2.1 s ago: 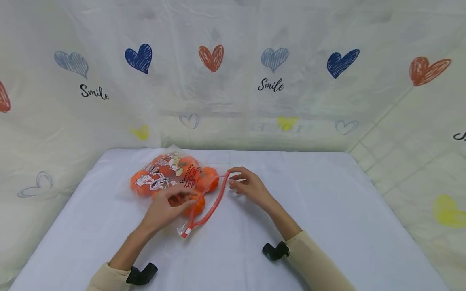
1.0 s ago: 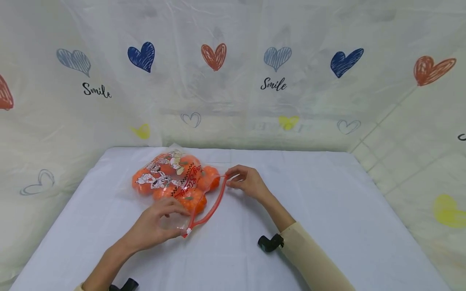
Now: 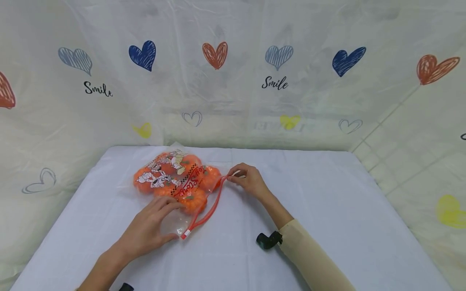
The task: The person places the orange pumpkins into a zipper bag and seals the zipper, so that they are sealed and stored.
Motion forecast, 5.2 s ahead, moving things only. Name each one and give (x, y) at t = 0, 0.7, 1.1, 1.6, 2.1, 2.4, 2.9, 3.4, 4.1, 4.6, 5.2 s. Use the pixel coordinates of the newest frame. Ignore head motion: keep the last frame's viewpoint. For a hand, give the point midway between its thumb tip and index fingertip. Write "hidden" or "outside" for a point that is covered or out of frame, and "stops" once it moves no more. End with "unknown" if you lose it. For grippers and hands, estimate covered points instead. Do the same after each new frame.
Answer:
clear zipper bag of orange pumpkins: (181, 184) (181, 183) (181, 182) (184, 179) (195, 173) (203, 169) (211, 166) (216, 165) (222, 168) (225, 168) (227, 170)
left hand: (188, 223) (185, 222) (185, 221) (178, 211) (180, 195) (183, 186) (184, 179) (190, 179) (199, 185) (195, 176) (193, 174)
right hand: (234, 178) (235, 176) (234, 175) (238, 173) (251, 171) (258, 171) (267, 174) (272, 171) (278, 162) (283, 163) (285, 167)

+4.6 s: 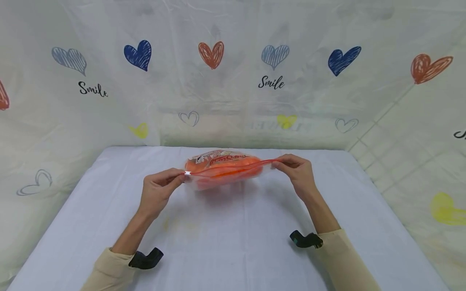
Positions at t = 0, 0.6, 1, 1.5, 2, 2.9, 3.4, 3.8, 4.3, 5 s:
left hand: (192, 176) (190, 174) (194, 177) (196, 176) (196, 172) (202, 176) (205, 179) stops
right hand: (280, 162) (282, 166) (284, 163) (284, 160) (282, 161) (243, 169) (224, 178) (216, 181) (213, 184) (222, 184)

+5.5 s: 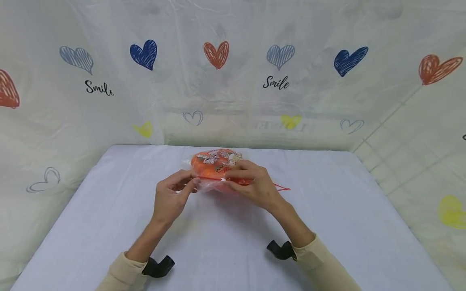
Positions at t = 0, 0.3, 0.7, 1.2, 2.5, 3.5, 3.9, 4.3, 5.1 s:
left hand: (205, 179) (210, 177) (218, 181) (216, 184) (206, 181) (204, 181) (201, 181) (200, 182) (198, 188)
right hand: (231, 183) (231, 182) (229, 184) (228, 186) (247, 184) (264, 181) (271, 180) (276, 179) (283, 181)

